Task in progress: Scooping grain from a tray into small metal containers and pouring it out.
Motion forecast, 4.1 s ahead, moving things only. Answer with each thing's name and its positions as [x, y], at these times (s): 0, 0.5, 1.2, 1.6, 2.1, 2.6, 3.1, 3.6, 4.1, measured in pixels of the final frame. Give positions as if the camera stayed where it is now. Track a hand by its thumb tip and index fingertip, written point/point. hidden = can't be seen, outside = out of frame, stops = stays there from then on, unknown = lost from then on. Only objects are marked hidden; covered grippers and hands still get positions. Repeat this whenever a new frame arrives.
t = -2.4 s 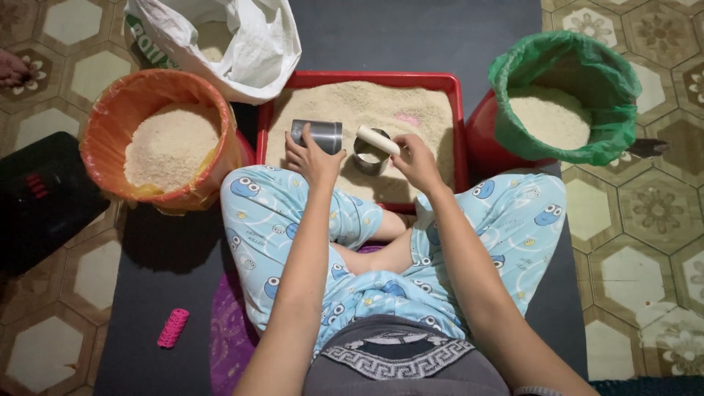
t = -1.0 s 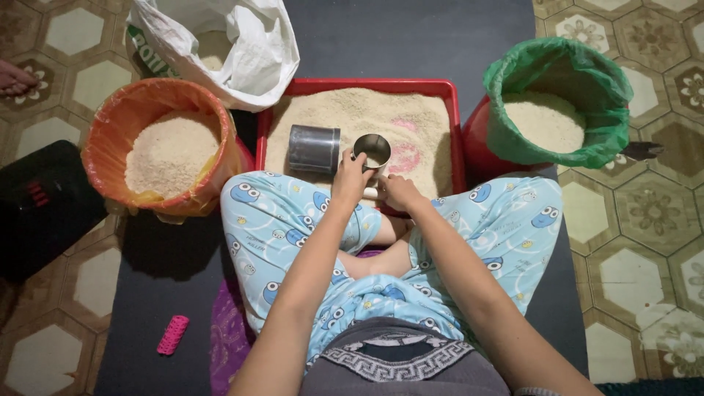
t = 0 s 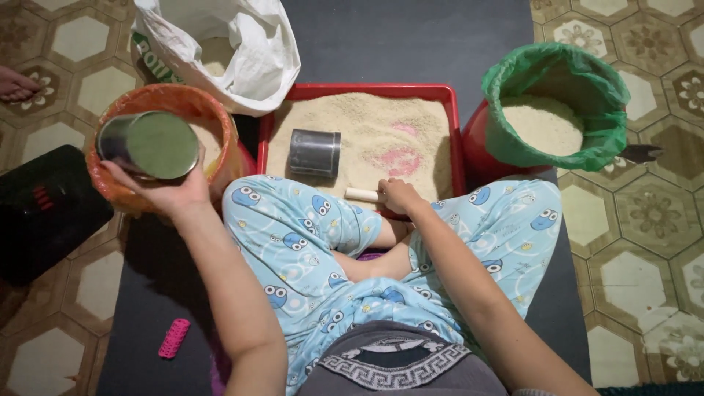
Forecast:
large dark metal can: [315, 153] [315, 153] [315, 153] [317, 152] [318, 145] [322, 146] [345, 150] [327, 132] [341, 130]
small shiny metal cup: [150, 145] [159, 142] [376, 161] [371, 163] [401, 147] [430, 158] [387, 162] [421, 143] [375, 157]
left hand: [109, 167]/[121, 144] [121, 168]/[130, 145] [372, 179]/[365, 170] [344, 166]/[305, 139] [345, 161]/[297, 128] [346, 167]/[302, 128] [364, 170]/[327, 129] [326, 139]/[290, 146] [362, 157]/[325, 127]
right hand: [380, 197]/[381, 192] [380, 198]/[381, 191] [376, 203]/[378, 195] [379, 178]/[384, 168] [399, 162]/[397, 164] [418, 164]/[422, 168] [399, 160]/[400, 163] [412, 159]/[413, 160] [380, 174]/[375, 171]

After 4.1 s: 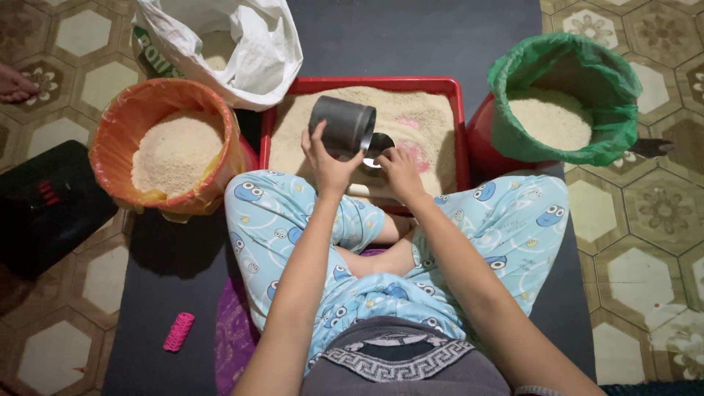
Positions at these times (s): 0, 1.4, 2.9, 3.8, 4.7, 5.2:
large dark metal can: [342, 124] [317, 144] stops
small shiny metal cup: [376, 152] [375, 156] [187, 116] [180, 117] [366, 165] [377, 128]
white leveling stick: [372, 191] [393, 134] [367, 181] [363, 196] stops
left hand: [363, 152]/[325, 121] [345, 150]/[320, 129] [127, 110]/[143, 105] [138, 119]/[168, 110] [335, 161]/[325, 141] [343, 158]/[310, 135]
right hand: [381, 169]/[377, 166] [399, 152]/[409, 139] [384, 190]/[382, 180] [378, 199]/[377, 191] [378, 183]/[368, 180] [383, 144]/[379, 143]

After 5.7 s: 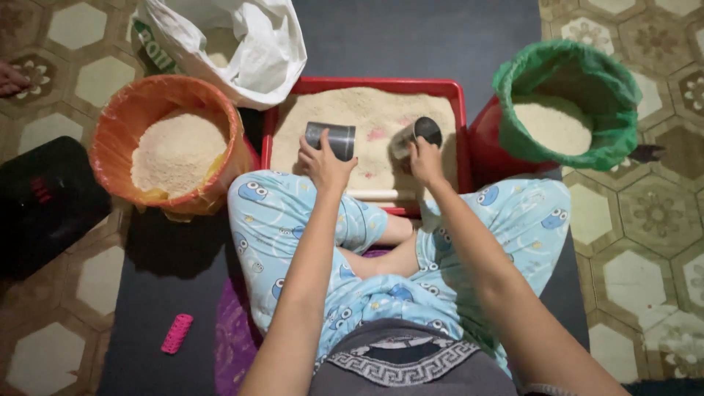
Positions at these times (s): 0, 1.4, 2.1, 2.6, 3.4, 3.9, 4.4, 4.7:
large dark metal can: [330, 141] [359, 132] [334, 132] [319, 148] [318, 154] stops
small shiny metal cup: [417, 137] [382, 163] [382, 163] [382, 163] [376, 163] [373, 148] [221, 132] [137, 168]
white leveling stick: [376, 196] [375, 201] [370, 193] [385, 160] [372, 199] [372, 194] [366, 195] [364, 196]
left hand: [357, 160]/[325, 131] [376, 164]/[351, 133] [364, 153]/[329, 129] [347, 160]/[318, 140] [377, 178]/[371, 158] [374, 166]/[369, 159] [163, 124]/[194, 118] [94, 191]/[102, 174]
right hand: [410, 145]/[414, 150] [384, 204]/[385, 192] [381, 204]/[378, 189] [389, 173]/[391, 161] [373, 201]/[374, 182] [379, 197]/[375, 189] [376, 205]/[376, 192] [371, 202]/[374, 192]

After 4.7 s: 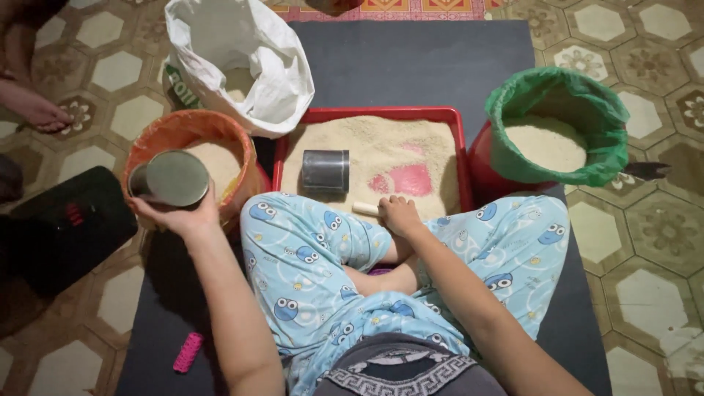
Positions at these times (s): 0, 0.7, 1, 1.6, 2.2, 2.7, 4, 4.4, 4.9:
large dark metal can: [326, 172] [326, 172] [326, 172] [326, 172] [332, 159] [331, 160] [339, 146] [347, 143] [376, 149]
small shiny metal cup: [171, 179] [168, 179] [218, 169] [386, 168] [387, 172] [442, 178] [399, 165] [388, 169] [390, 173]
left hand: [134, 199]/[140, 186] [131, 202]/[144, 174] [183, 177]/[192, 172] [379, 190]/[378, 168] [358, 175]/[324, 148] [358, 173]/[325, 150] [337, 149]/[314, 157] [370, 165]/[337, 147] [384, 182]/[372, 159]
right hand: [381, 217]/[383, 206] [386, 216]/[383, 210] [389, 224]/[388, 212] [396, 206]/[387, 185] [399, 184]/[397, 185] [438, 189]/[440, 185] [400, 183]/[400, 186] [390, 204]/[388, 188] [392, 218]/[387, 202]

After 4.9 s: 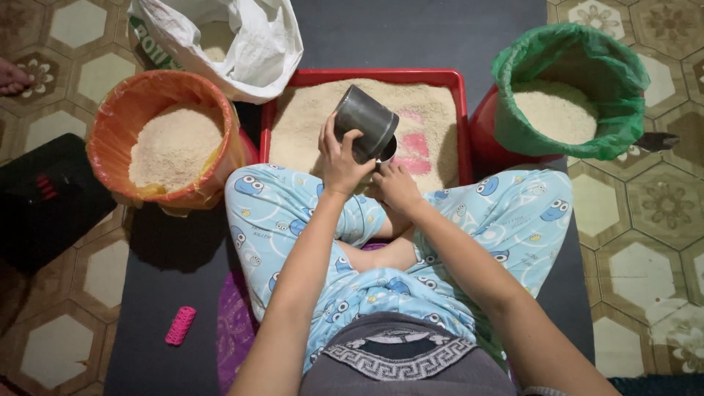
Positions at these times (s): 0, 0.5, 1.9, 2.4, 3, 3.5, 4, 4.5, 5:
large dark metal can: [364, 122] [315, 120] [309, 146] stops
small shiny metal cup: [384, 151] [384, 151] [384, 151] [384, 151] [377, 146] [360, 133] [183, 87] [154, 87] [349, 138]
white leveling stick: [370, 180] [369, 175] [392, 137] [390, 135] [379, 190] [372, 192] [364, 191] [365, 191] [368, 181]
left hand: [373, 158]/[359, 134] [347, 138]/[314, 122] [351, 141]/[341, 135] [353, 143]/[345, 138] [382, 165]/[384, 147] [368, 135]/[361, 134] [138, 90]/[155, 82] [122, 105]/[138, 96] [358, 151]/[353, 138]
right hand: [382, 194]/[377, 178] [388, 175]/[383, 170] [393, 148]/[407, 142] [392, 152]/[401, 140] [381, 195]/[383, 187] [384, 194]/[385, 186] [382, 193]/[382, 185] [386, 194]/[382, 188] [393, 164]/[393, 155]

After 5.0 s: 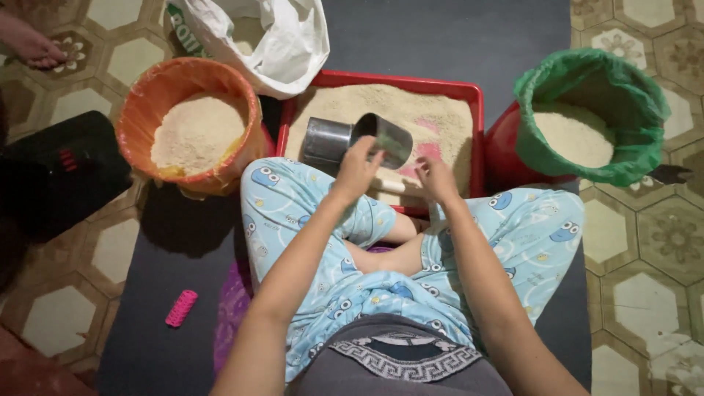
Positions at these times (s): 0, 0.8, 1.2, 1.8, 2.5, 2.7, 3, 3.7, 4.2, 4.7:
large dark metal can: [328, 142] [328, 142] [328, 142] [328, 142] [328, 142] [330, 135] [337, 136] [361, 133] [342, 122] [378, 120]
small shiny metal cup: [381, 140] [390, 153] [437, 105] [391, 111] [418, 135] [431, 130] [447, 138] [404, 138] [394, 142] [401, 133]
white leveling stick: [394, 187] [394, 187] [394, 187] [391, 185] [386, 156] [389, 160] [389, 160] [389, 160] [389, 160] [394, 167]
left hand: [386, 153]/[383, 140] [383, 154]/[371, 140] [366, 150]/[357, 142] [382, 175]/[379, 170] [397, 158]/[394, 151] [376, 151]/[357, 135] [361, 146]/[329, 118] [381, 147]/[351, 113] [357, 123]/[312, 116] [393, 148]/[369, 114]
right hand: [418, 170]/[418, 162] [407, 162]/[405, 156] [433, 97]/[437, 106] [380, 112]/[389, 114] [418, 153]/[413, 152] [431, 160]/[429, 155] [442, 152]/[443, 149] [409, 150]/[408, 142] [394, 166]/[390, 162] [404, 181]/[406, 167]

